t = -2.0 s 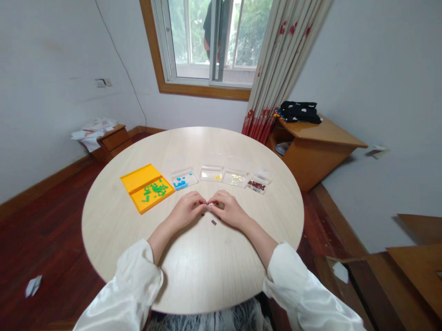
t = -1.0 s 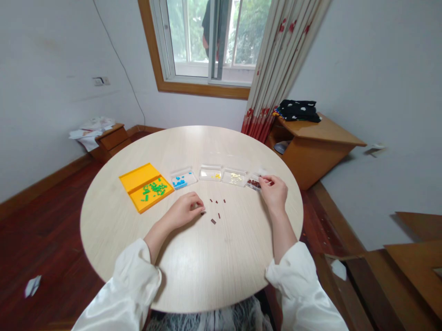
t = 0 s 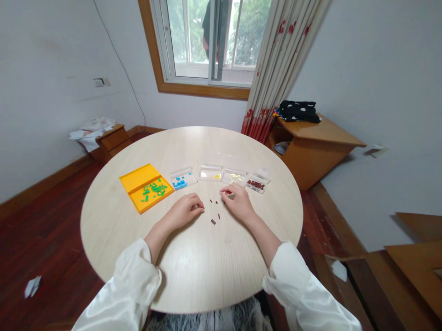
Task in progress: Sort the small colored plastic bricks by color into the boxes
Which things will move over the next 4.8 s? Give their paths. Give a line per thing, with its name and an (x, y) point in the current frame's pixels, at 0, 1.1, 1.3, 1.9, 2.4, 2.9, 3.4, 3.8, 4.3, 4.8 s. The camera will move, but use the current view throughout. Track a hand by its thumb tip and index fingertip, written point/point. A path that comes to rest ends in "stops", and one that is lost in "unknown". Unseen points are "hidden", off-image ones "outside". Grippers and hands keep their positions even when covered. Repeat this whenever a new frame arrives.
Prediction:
small brown brick: (203, 211) (203, 203) (205, 204) (266, 174) hidden hidden hidden hidden hidden hidden
wide brown brick: (213, 222) (213, 222) (213, 222) (213, 222) (214, 222) (208, 206) (207, 200) (209, 199) (257, 177) hidden
left hand: (203, 209)/(203, 211) (204, 203)/(204, 206) (204, 204)/(203, 206) (211, 218)/(215, 216) (213, 221)/(216, 220) (207, 206)/(208, 207) (204, 201)/(206, 202) (204, 200)/(204, 192) (199, 198)/(199, 192) (199, 198)/(200, 194)
right hand: (222, 193)/(220, 195) (205, 204)/(203, 205) (207, 203)/(205, 205) (267, 176)/(265, 175) (262, 177)/(260, 174) (211, 201)/(209, 200) (207, 205)/(206, 203) (211, 201)/(210, 200) (259, 179)/(258, 179) (248, 182)/(245, 183)

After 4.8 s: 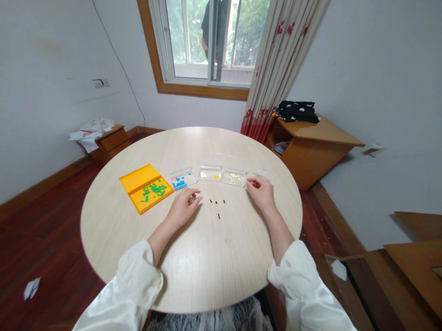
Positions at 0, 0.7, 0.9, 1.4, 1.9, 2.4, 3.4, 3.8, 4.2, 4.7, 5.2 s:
tiny brown brick: (216, 202) (215, 202) (215, 202) (229, 185) (261, 176) hidden hidden hidden hidden hidden hidden
short narrow brown brick: (224, 201) (224, 201) (224, 201) (224, 201) (224, 201) (224, 201) (224, 201) (231, 185) (260, 177) hidden hidden
left hand: (199, 199)/(200, 194) (199, 198)/(200, 195) (199, 199)/(200, 196) (199, 199)/(200, 197) (199, 199)/(200, 198) (199, 199)/(200, 198) (200, 201)/(205, 199) (202, 201)/(207, 197) (206, 205)/(211, 197) (205, 206)/(210, 204) (202, 200)/(205, 202)
right hand: (247, 182)/(245, 182) (216, 202)/(214, 204) (216, 202)/(215, 204) (232, 188)/(230, 190) (263, 177)/(260, 177) (257, 179)/(254, 178) (223, 203)/(222, 202) (232, 189)/(228, 188) (261, 177)/(260, 172) (259, 177)/(259, 171) (223, 194)/(218, 192)

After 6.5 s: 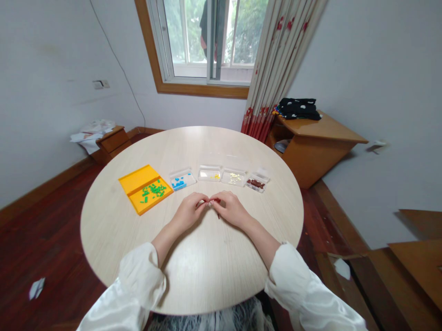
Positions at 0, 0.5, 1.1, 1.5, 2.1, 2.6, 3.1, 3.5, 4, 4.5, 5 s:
short narrow brown brick: (209, 200) (238, 180) (261, 175) hidden hidden hidden hidden hidden hidden hidden hidden
long narrow brown brick: (219, 217) (219, 217) (219, 217) (219, 217) (213, 207) (208, 200) (207, 182) (200, 137) (189, 117) (191, 118) (193, 117)
left hand: (207, 203)/(209, 204) (206, 203)/(209, 202) (206, 205)/(210, 204) (215, 215)/(221, 215) (210, 205)/(212, 208) (204, 200)/(207, 202) (205, 184)/(207, 186) (198, 142)/(200, 143) (191, 120)/(188, 123) (191, 121)/(191, 120) (190, 124)/(191, 118)
right hand: (211, 203)/(208, 203) (239, 182)/(236, 182) (261, 177)/(259, 175) (255, 179)/(253, 177) (228, 190)/(223, 191) (212, 202)/(208, 202) (211, 184)/(209, 184) (201, 139)/(200, 137) (192, 120)/(189, 119) stops

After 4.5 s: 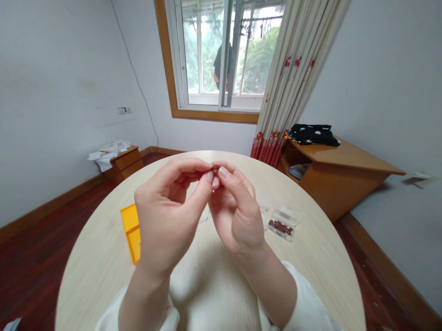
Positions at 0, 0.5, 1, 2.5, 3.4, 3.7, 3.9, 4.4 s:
left hand: (213, 170)/(213, 169) (212, 175)/(214, 170) (212, 176)/(217, 175) (210, 176)/(217, 173) (209, 177)/(216, 180) stops
right hand: (217, 169)/(211, 166) (219, 171)/(210, 165) (219, 172)/(210, 166) (219, 171)/(220, 166) (218, 170)/(219, 171) stops

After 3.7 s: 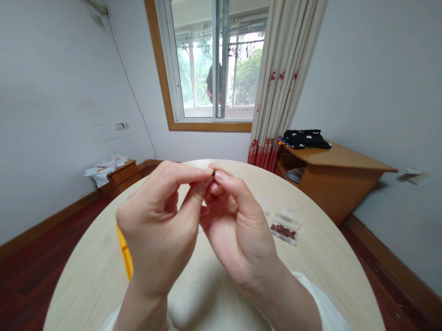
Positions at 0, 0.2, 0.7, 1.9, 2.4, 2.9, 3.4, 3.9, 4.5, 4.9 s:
right hand: (217, 171)/(214, 172) (217, 172)/(215, 173) (218, 173)/(215, 172) (218, 174)/(218, 176) (219, 174)/(217, 177) (216, 174)/(209, 184) (216, 176)/(211, 183) (214, 184)/(210, 184) (220, 179)/(209, 174) (223, 182)/(208, 186)

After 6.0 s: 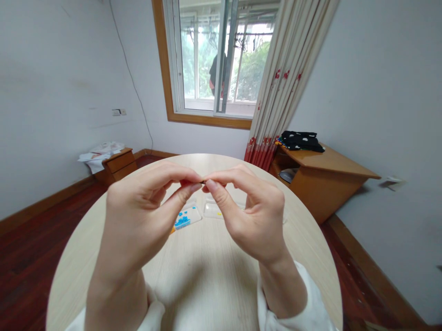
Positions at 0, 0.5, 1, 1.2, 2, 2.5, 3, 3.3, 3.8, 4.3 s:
long narrow brown brick: (202, 182) (204, 183) (203, 176) stops
left hand: (202, 183)/(200, 185) (198, 184)/(200, 186) (200, 177)/(200, 176) (200, 176)/(200, 174) (199, 175)/(199, 173) (196, 177)/(200, 177) (198, 178)/(199, 179) (197, 179)/(199, 180) (198, 175)/(198, 175) (196, 176)/(200, 178)
right hand: (209, 184)/(198, 189) (212, 183)/(199, 189) (210, 178)/(194, 181) (208, 177)/(196, 176) (209, 176)/(199, 174) (211, 179)/(201, 179) (213, 181)/(201, 184) (213, 180)/(201, 184) (210, 178)/(198, 177) (210, 177)/(200, 180)

